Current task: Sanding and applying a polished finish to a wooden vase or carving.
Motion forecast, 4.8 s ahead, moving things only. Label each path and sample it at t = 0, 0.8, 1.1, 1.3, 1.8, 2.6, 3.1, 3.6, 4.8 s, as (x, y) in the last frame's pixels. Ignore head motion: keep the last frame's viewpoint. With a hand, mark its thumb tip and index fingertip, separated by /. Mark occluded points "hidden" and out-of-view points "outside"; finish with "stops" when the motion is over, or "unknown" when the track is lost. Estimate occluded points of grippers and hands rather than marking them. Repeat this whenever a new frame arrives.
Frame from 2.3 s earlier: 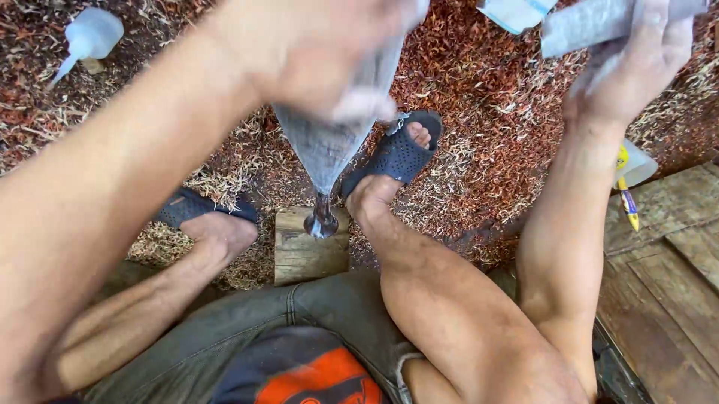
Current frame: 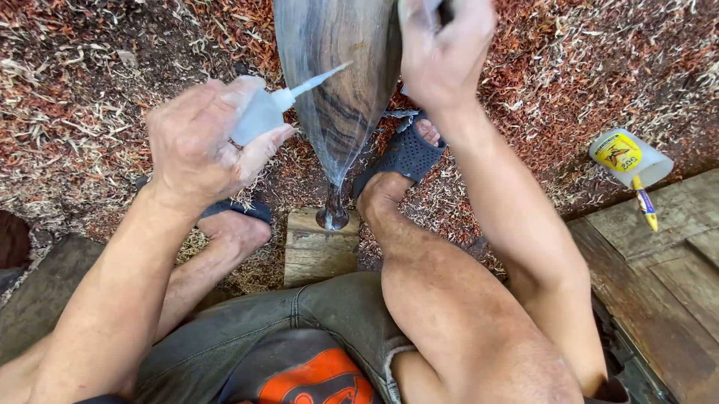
small translucent glue bottle with nozzle: (258, 114) (268, 130) (261, 110) (207, 100) (90, 83) (69, 63) (198, 136) hidden (85, 101)
blue-and-white sandpaper sheet: (435, 11) (439, 26) (431, 28) (398, 49) (316, 99) outside (407, 1) (440, 30) (353, 21)
left hand: (288, 129)/(259, 85) (303, 137)/(279, 94) (310, 117)/(280, 73) (268, 115)/(229, 69) (152, 85)/(114, 72) (128, 58)/(91, 49) (225, 105)/(195, 79) (280, 90)/(257, 37) (135, 88)/(95, 69)
right hand: outside/(431, 4) outside outside/(452, 11) (428, 17)/(418, 6) (315, 143)/(299, 116) (359, 90)/(350, 46) (401, 2)/outside (435, 2)/(416, 3) (361, 71)/(337, 34)

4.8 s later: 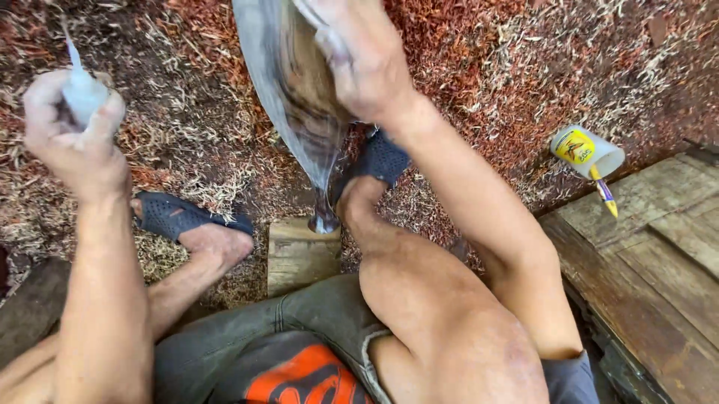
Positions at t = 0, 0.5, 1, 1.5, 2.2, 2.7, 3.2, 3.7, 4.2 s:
wooden vase: (298, 67) (298, 67) (298, 67) (291, 31) (335, 175) (120, 157) (96, 83) (149, 57) (98, 48)
small translucent glue bottle with nozzle: (85, 97) (104, 63) (67, 65) stops
blue-and-white sandpaper sheet: (318, 22) outside outside outside stops
folded gray sandpaper: (405, 104) (405, 104) (405, 104) (405, 104) (537, 173) (441, 52) outside outside (66, 215)
left hand: (123, 106)/(83, 91) (133, 79)/(99, 64) (161, 88)/(110, 71) (344, 202)/(333, 199) (303, 260)/(296, 201) (200, 262)/(217, 222) (165, 275)/(197, 241) (186, 284)/(203, 267) (194, 276)/(217, 264)
right hand: (336, 78)/(310, 45) outside unknown

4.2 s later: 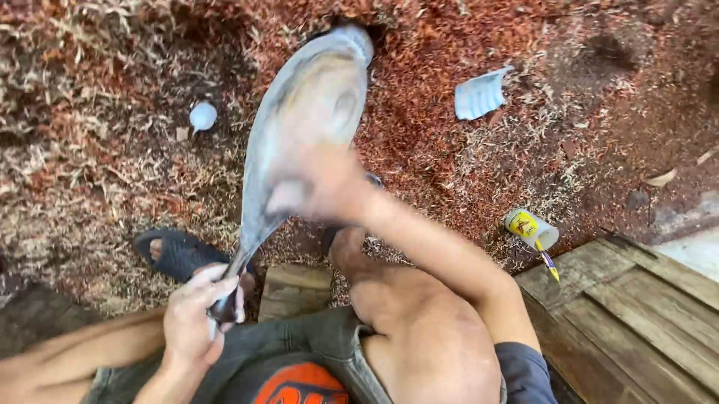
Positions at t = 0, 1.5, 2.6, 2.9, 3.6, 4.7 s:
wooden vase: (306, 123) (304, 124) (297, 137) (298, 123) (312, 126) (321, 132)
folded gray sandpaper: (290, 193) (350, 39) (336, 60) (295, 128) (286, 172) (288, 171)
left hand: (227, 275)/(242, 270) (205, 280)/(224, 273) (194, 282)/(217, 275) (192, 285)/(218, 277) (238, 294)/(245, 286) (268, 304)/(265, 294)
right hand: (284, 174)/(285, 154) (330, 112)/(320, 99) (330, 127)/(317, 112) (289, 177)/(274, 158) (297, 190)/(275, 164) (309, 167)/(288, 164)

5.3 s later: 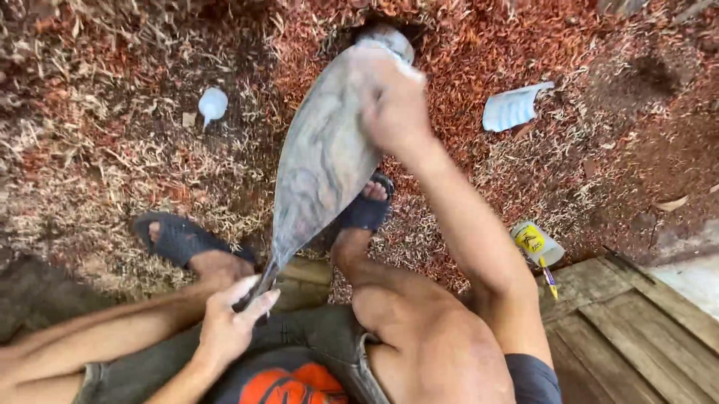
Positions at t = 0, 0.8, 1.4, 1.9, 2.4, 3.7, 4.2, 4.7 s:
wooden vase: (331, 140) (346, 116) (325, 140) (327, 123) (334, 115) (334, 128) (345, 125) (345, 123)
folded gray sandpaper: (391, 70) (309, 176) (383, 86) (390, 82) (287, 209) (406, 75) (343, 145) (360, 134)
left hand: (273, 293)/(272, 287) (270, 292)/(268, 286) (256, 307)/(259, 300) (234, 303)/(261, 285) (232, 301)/(261, 281) (261, 297)/(257, 271) (264, 282)/(258, 264) (267, 280)/(258, 254)
right hand: (351, 113)/(340, 116) (305, 197)/(284, 173) (344, 123)/(353, 74) (372, 124)/(360, 105) (267, 242)/(256, 233) (372, 134)/(355, 103) (339, 146)/(347, 128) (338, 162)/(338, 154)

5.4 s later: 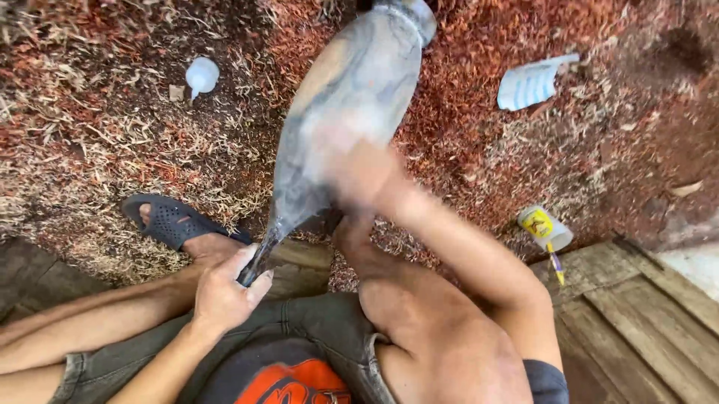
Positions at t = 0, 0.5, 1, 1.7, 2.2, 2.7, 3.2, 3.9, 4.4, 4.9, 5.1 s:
wooden vase: (348, 107) (317, 110) (374, 61) (346, 81) (349, 100) (350, 85) (362, 79) (385, 93) (423, 102) (430, 107) (400, 94)
folded gray sandpaper: (339, 137) (370, 70) (358, 123) (405, 36) (343, 194) (350, 146) (368, 113) (383, 160) (421, 180) (414, 31) (410, 185)
left hand: (265, 273)/(255, 246) (269, 276)/(273, 263) (332, 225)/(326, 220) (327, 238)/(322, 238) (327, 254)/(327, 254) (315, 250)/(320, 245) (333, 222)/(320, 216) (395, 168)/(406, 156) (425, 177)/(439, 144) (404, 110)/(409, 90) (413, 142)/(415, 130)
right hand: (361, 128)/(354, 111) (347, 91)/(343, 70) (339, 150)/(330, 131) (368, 85)/(367, 40) (342, 194)/(322, 189) (344, 173)/(332, 154) (344, 147)/(339, 123) (349, 235)/(335, 228) (425, 264)/(411, 229) (415, 261)/(402, 213) (397, 253)/(389, 223)

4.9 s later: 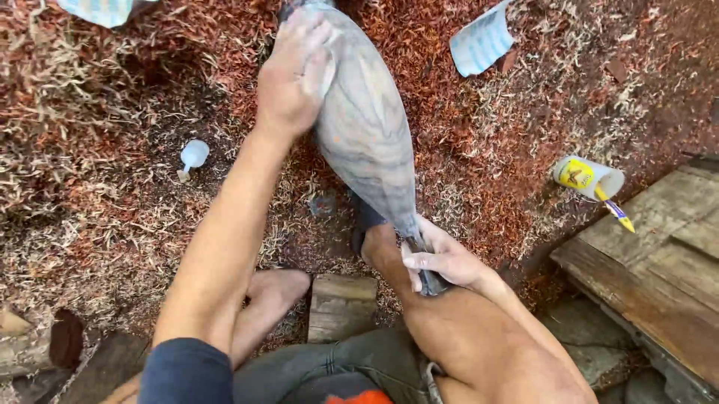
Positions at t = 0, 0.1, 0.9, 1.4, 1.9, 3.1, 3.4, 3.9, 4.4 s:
wooden vase: (362, 107) (341, 106) (345, 106) (347, 116) (350, 128) (343, 120) (350, 120) (341, 121) (336, 116)
folded gray sandpaper: (315, 50) (379, 184) (387, 187) (347, 133) (297, 56) (352, 166) (302, 58) (382, 202) (382, 190)
left hand: (342, 119)/(340, 99) (363, 144)/(362, 132) (397, 215)/(408, 185) (361, 160)/(361, 129) (351, 76)/(350, 63) (363, 149)/(364, 131) (335, 113)/(327, 89) (390, 225)/(403, 201) (395, 221)/(415, 198)
right hand: (402, 257)/(385, 213) (397, 254)/(386, 226) (403, 252)/(395, 222) (406, 252)/(404, 218) (404, 251)/(408, 213) (410, 245)/(418, 208) (406, 245)/(414, 207) (411, 249)/(419, 221) (408, 266)/(416, 211)

